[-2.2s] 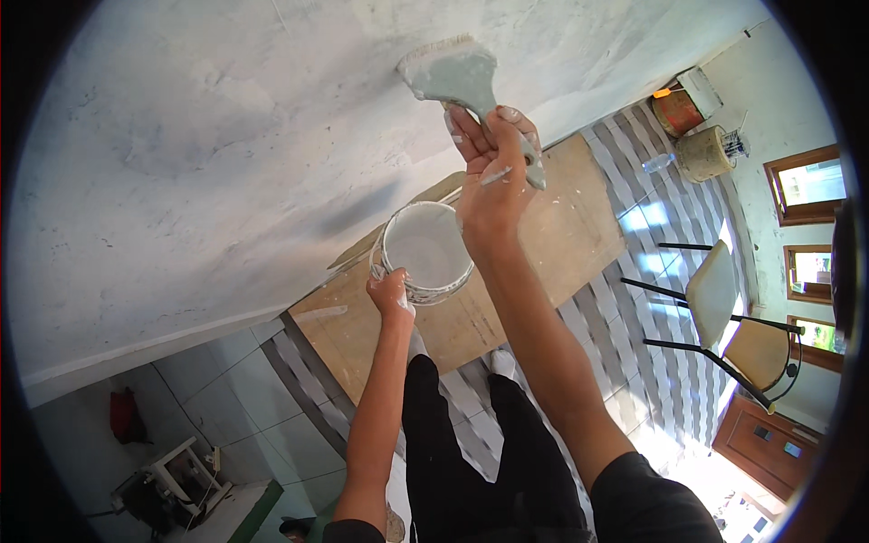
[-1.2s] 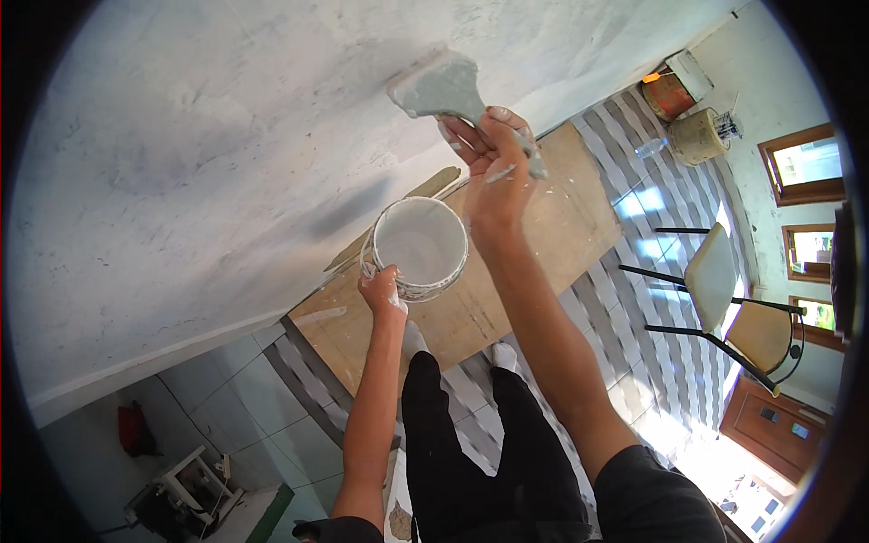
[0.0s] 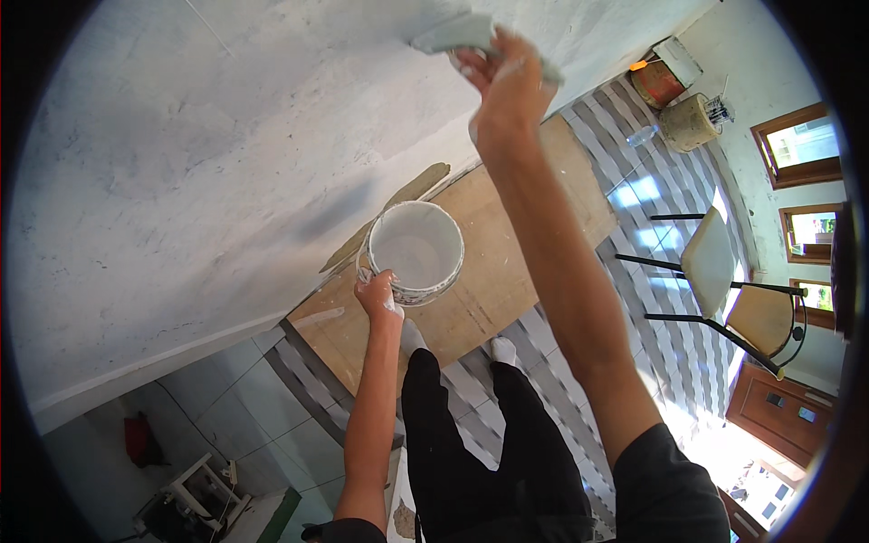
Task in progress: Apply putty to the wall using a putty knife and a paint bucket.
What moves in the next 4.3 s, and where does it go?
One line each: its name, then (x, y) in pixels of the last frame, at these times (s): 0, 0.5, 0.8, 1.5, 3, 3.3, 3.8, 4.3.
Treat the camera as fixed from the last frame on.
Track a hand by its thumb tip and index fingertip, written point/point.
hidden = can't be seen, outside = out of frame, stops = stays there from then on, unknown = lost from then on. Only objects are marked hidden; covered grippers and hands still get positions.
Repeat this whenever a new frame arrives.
wide gray-green paintbrush: (475, 38) (476, 29) (473, 94) (431, 269) (408, 247) (394, 213) (399, 194) (372, 173)
white plastic paint bucket: (413, 252) (413, 253) (412, 251) (415, 280) (375, 255) (376, 250) (382, 259) (382, 284)
left hand: (392, 275)/(379, 263) (392, 276)/(380, 267) (391, 275)/(380, 270) (400, 305)/(389, 292) (360, 279)/(351, 275) (360, 274)/(351, 268) (364, 283)/(354, 279) (367, 306)/(356, 301)
right hand: (506, 45)/(501, 39) (513, 55)/(507, 47) (508, 105)/(502, 93) (431, 274)/(428, 272) (438, 252)/(431, 242) (423, 222)/(418, 213) (425, 207)/(421, 196) (388, 182)/(392, 170)

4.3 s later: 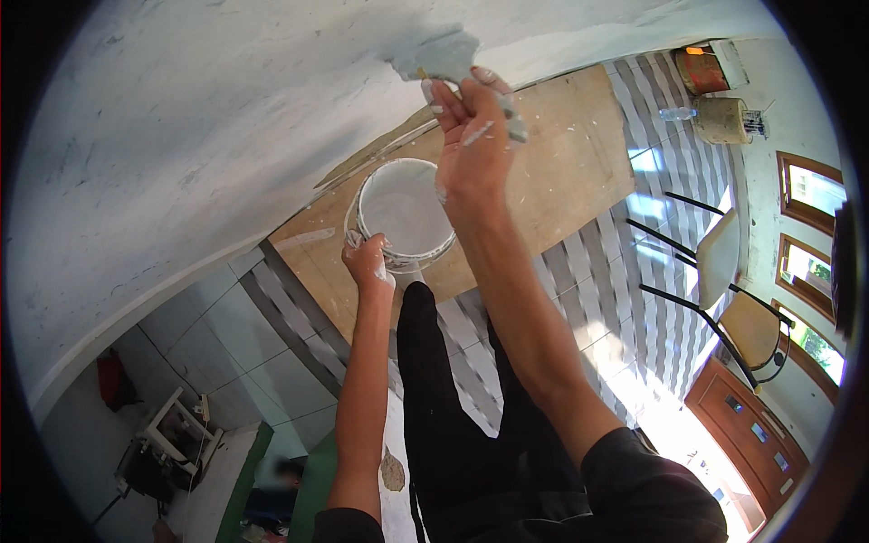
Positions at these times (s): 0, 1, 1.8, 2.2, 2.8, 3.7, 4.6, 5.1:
wide gray-green paintbrush: (452, 68) (518, 4) (481, 27) (701, 8) (505, 51) outside outside (503, 29)
white plastic paint bucket: (406, 212) (412, 237) (414, 252) (419, 251) (421, 260) (414, 272) (410, 297) (402, 302)
left hand: (385, 237)/(371, 229) (388, 266)/(374, 257) (390, 281)/(379, 273) (395, 282)/(383, 280) (395, 291)/(385, 292) (387, 307)/(372, 299) (381, 317)/(372, 323) (382, 324)/(372, 328)
right hand: (477, 85)/(480, 71) (574, 42)/(555, 24) (517, 43)/(514, 27) (723, 15)/outside (536, 80)/(521, 58) (562, 36)/outside (437, 43)/outside (567, 79)/(539, 36)

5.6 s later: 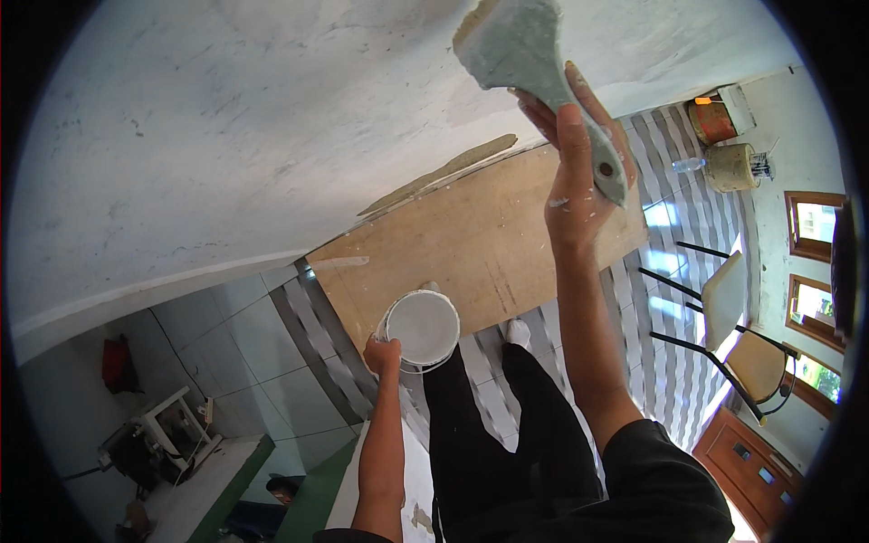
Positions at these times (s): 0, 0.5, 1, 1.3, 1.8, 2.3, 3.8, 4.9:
wide gray-green paintbrush: (536, 71) (534, 96) (490, 116) (494, 86) (559, 227) (479, 300) (490, 256) (486, 235)
white plastic paint bucket: (421, 329) (436, 309) (441, 300) (440, 292) (462, 290) (473, 309) (444, 247) (441, 214)
left hand: (390, 343)/(379, 339) (416, 332)/(405, 330) (426, 330)/(417, 324) (427, 327)/(416, 319) (439, 328)/(425, 318) (456, 332)/(436, 329) (426, 284)/(416, 283) (421, 248)/(410, 244)
right hand: (573, 112)/(571, 75) (570, 132)/(555, 102) (524, 137)/(511, 120) (527, 115)/(509, 96) (588, 238)/(571, 228) (479, 310)/(486, 302) (526, 259)/(509, 250) (508, 261)/(505, 259)

